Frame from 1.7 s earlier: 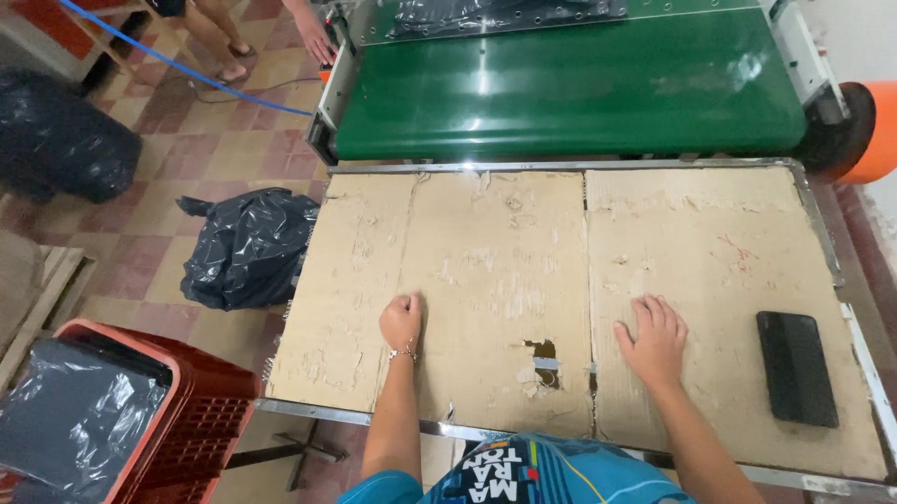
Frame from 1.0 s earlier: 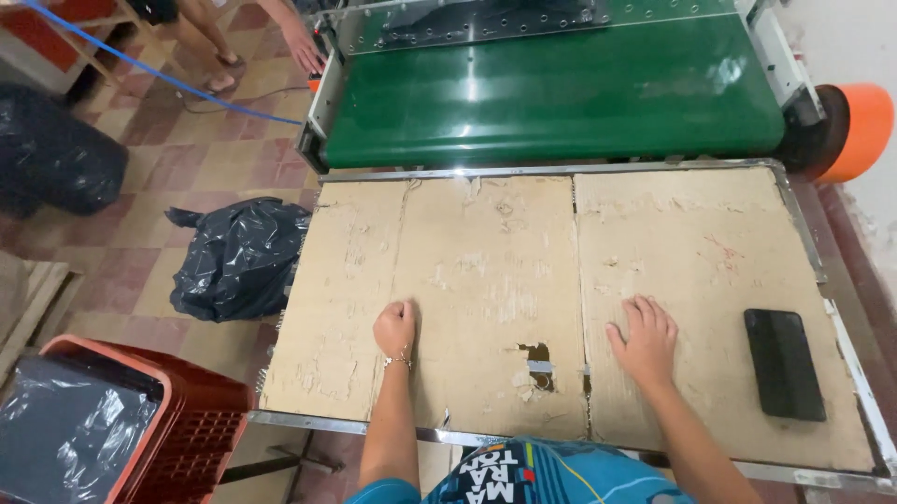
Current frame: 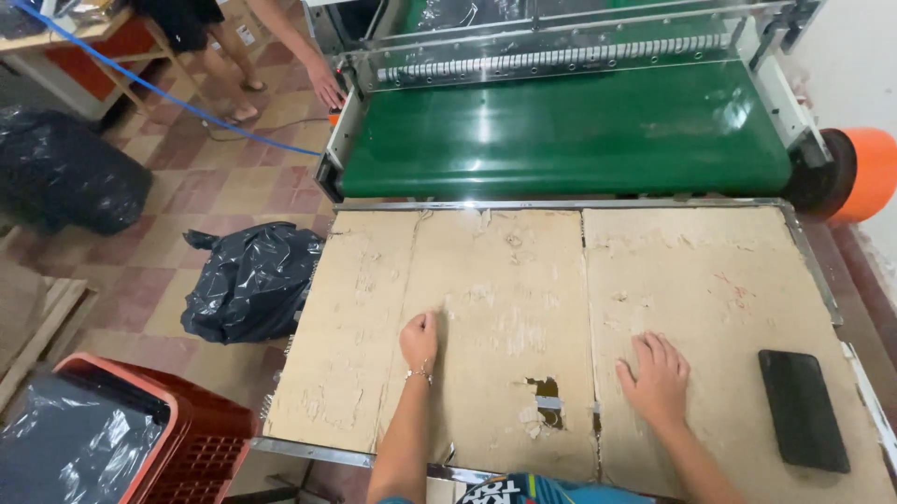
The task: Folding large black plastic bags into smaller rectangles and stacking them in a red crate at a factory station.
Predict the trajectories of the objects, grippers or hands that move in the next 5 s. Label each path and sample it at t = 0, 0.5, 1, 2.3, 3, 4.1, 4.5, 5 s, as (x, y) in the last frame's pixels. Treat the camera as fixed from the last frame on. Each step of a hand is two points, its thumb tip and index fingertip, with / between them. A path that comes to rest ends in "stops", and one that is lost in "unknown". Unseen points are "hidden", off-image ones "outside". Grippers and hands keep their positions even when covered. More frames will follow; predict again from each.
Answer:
black plastic bag bundle: (484, 17) (484, 17) (532, 72) (424, 411) (433, 395) outside (421, 312) (399, 305)
left hand: (429, 314)/(422, 335) (485, 210)/(491, 225) (463, 193)/(482, 198) (498, 443)/(479, 430) outside (239, 407)/(238, 394) (337, 290)/(329, 283) (339, 346)/(339, 349)
right hand: (621, 363)/(635, 340) (624, 361)/(641, 339) (625, 359)/(640, 336) (618, 466)/(657, 467) outside (804, 360)/(792, 358) (677, 299)/(678, 312) (667, 363)/(686, 365)

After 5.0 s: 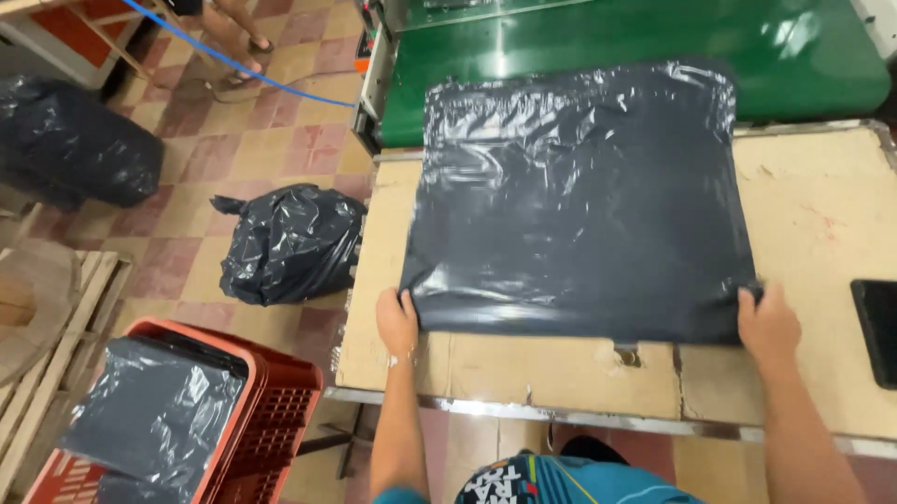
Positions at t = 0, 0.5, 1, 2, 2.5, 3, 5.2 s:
black plastic bag bundle: (577, 207) (567, 244) (569, 248) (566, 237) (572, 225) (576, 223) (580, 278)
left hand: (404, 291)/(402, 295) (395, 355)/(395, 359) (559, 399)/(555, 356) (510, 213)/(498, 179) (495, 175)/(477, 156) (476, 144)/(497, 160) (381, 295)/(383, 287)
right hand: (744, 290)/(763, 292) (764, 370)/(780, 359) (557, 403)/(560, 358) (592, 210)/(598, 181) (672, 139)/(718, 125) (673, 127)/(689, 113) (776, 321)/(771, 294)

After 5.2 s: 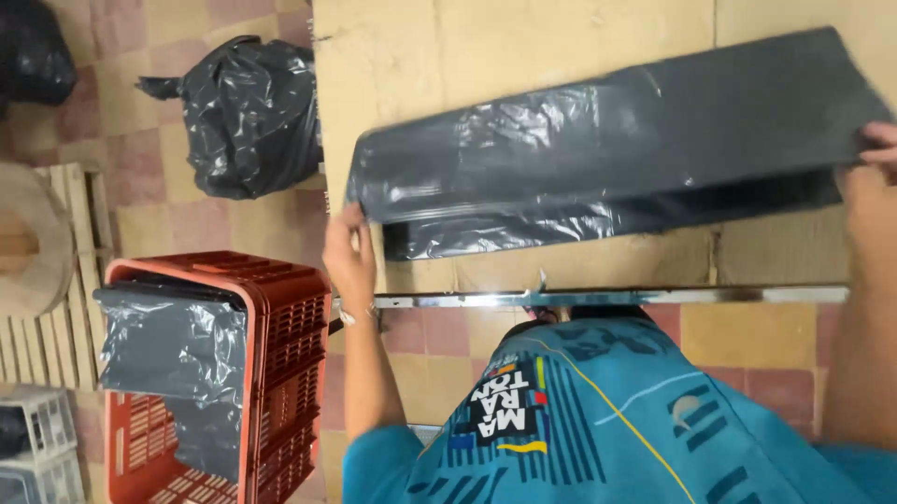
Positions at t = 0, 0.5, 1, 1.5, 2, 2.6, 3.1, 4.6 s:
black plastic bag bundle: (610, 151) (606, 164) (626, 163) (605, 162) (603, 185) (677, 194) (683, 193) (297, 311)
left hand: (360, 221)/(359, 211) (447, 264)/(434, 246) (448, 195)/(410, 167) (427, 177)/(390, 146) (461, 272)/(457, 271) (525, 157)/(538, 175) (562, 179)/(549, 189) (232, 410)/(195, 393)
right hand: (858, 164)/(862, 127) (725, 220)/(738, 198) (707, 139)/(766, 92) (742, 107)/(786, 55) (502, 276)/(500, 228) (684, 265)/(648, 258) (654, 273)/(654, 264) (394, 285)/(379, 253)

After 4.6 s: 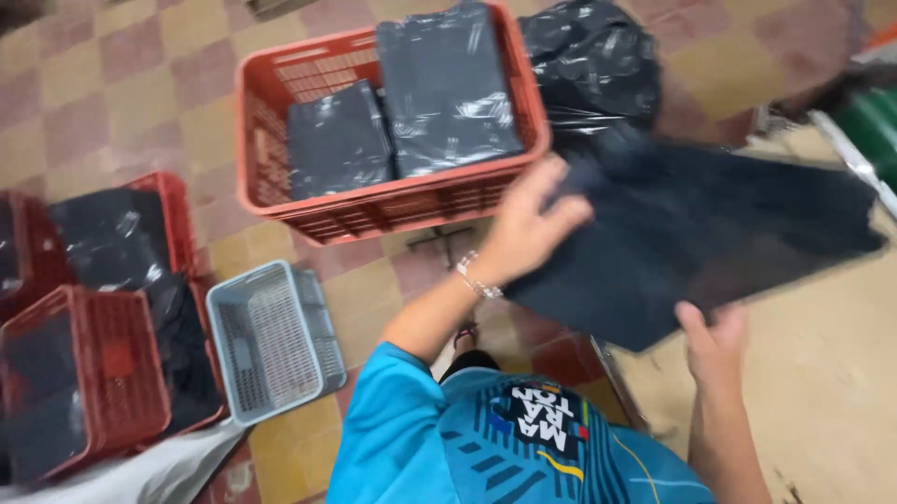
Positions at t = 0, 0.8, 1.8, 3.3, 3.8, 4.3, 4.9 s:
black plastic bag bundle: (687, 238) (334, 137) (335, 149) (370, 145) stops
left hand: (584, 209)/(565, 163) (282, 95)/(278, 100) (364, 99)/(311, 87) (698, 435)/(708, 403) (692, 379)/(701, 354) (704, 357)/(715, 346) (788, 339)/(786, 338)
right hand: (684, 303)/(702, 279) (375, 162)/(364, 151) (333, 210)/(336, 215) unknown

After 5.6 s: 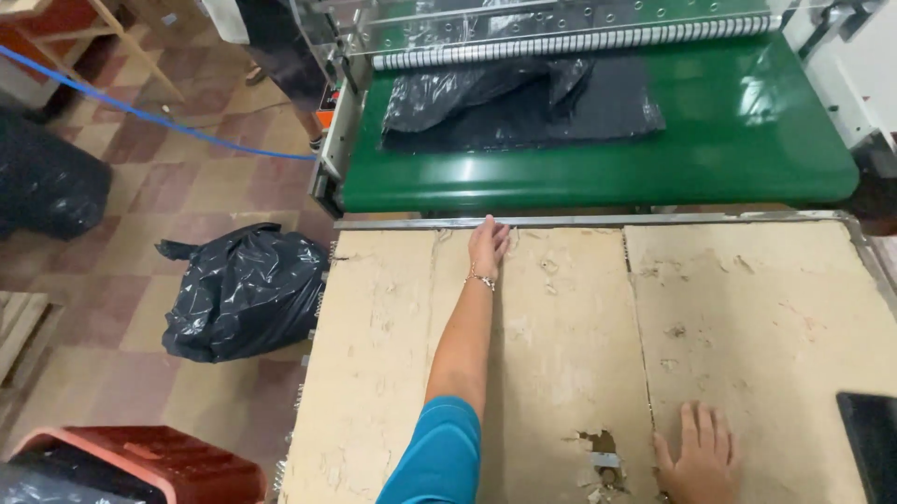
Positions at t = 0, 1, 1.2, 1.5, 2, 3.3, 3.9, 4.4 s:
black plastic bag bundle: (519, 98) (538, 399) (565, 500) (546, 475) (544, 489) (557, 467) (549, 325) (549, 333)
left hand: (491, 217)/(498, 223) (458, 499)/(474, 495) outside outside outside outside (358, 406)/(348, 412) (348, 426)/(344, 448)
right hand: (657, 435)/(689, 404) (822, 477)/(731, 411) outside/(762, 489) outside outside unknown

